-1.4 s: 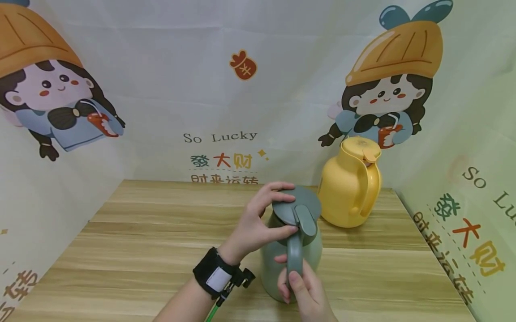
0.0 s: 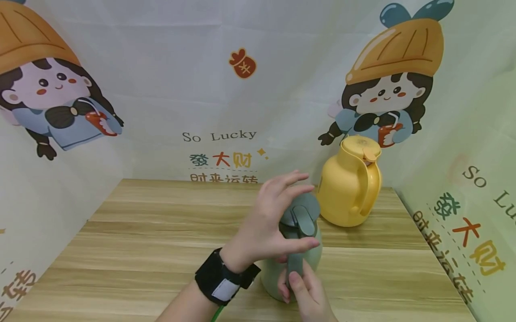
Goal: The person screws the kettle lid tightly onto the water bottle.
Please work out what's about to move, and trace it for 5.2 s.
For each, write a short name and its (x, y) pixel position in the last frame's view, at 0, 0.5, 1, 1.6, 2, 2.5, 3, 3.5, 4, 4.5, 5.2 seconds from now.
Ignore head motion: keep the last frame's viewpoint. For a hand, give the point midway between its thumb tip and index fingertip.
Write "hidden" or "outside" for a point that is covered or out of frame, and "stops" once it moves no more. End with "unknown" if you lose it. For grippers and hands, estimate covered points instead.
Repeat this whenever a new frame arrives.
left hand: (306, 212) (308, 214) (289, 213) (268, 205) (261, 200) (265, 203) (262, 200) (263, 192) (266, 185) (268, 179) (276, 178)

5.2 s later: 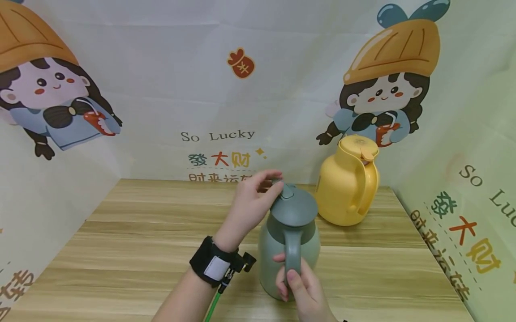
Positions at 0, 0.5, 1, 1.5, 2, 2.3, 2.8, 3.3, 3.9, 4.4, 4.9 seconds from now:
left hand: (274, 177) (288, 178) (301, 192) (302, 199) (301, 204) (300, 206) (303, 207) (300, 209) (298, 211) (296, 213) (294, 211)
right hand: (274, 256) (275, 256) (276, 259) (278, 262) (280, 265) (279, 265) (279, 265) (278, 262) (277, 258) stops

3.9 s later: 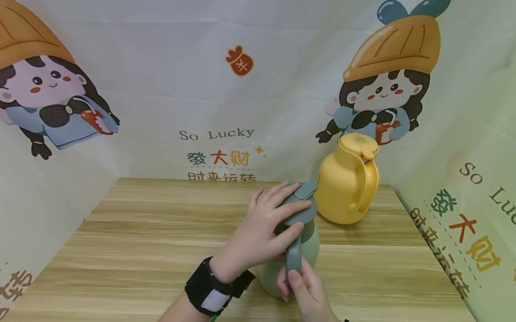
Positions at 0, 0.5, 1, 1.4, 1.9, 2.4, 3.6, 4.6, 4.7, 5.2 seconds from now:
gray-green kettle lid: (297, 203) (296, 204) (295, 205) (300, 205) (303, 204) (302, 205) (298, 212) (309, 206) stops
green kettle with handle: (292, 252) (290, 251) (289, 250) (289, 251) (290, 252) (289, 251) (290, 250) (303, 256) stops
left hand: (298, 211) (296, 212) (294, 211) (305, 192) (306, 198) (307, 201) (302, 209) (310, 191) stops

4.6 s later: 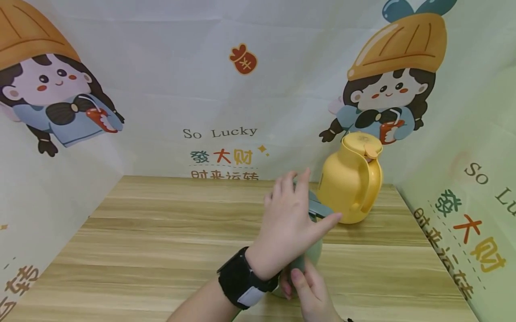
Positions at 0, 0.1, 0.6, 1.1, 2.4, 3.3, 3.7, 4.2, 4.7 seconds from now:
gray-green kettle lid: (312, 205) (312, 205) (312, 205) (308, 205) (296, 204) stops
green kettle with handle: (306, 255) (306, 255) (307, 255) (297, 254) (293, 253) (293, 252) (292, 251) (291, 248) (291, 247)
left hand: (313, 190) (313, 190) (313, 190) (312, 194) (291, 203) (289, 201) (278, 203) (266, 218) (268, 233)

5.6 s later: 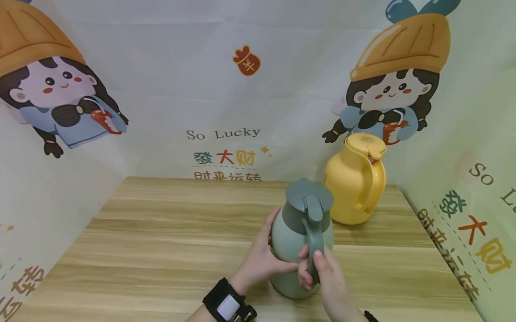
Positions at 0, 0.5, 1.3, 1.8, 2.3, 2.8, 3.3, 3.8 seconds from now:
gray-green kettle lid: (310, 198) (344, 189) (398, 183) (410, 191) (409, 196) (409, 199) stops
green kettle with handle: (302, 243) (332, 237) (379, 228) (387, 233) (387, 237) (388, 239) stops
left hand: (281, 230) (310, 225) (353, 219) (361, 223) (363, 228) stops
right hand: (299, 247) (336, 240) (391, 235) (402, 240) (403, 243) (404, 246) stops

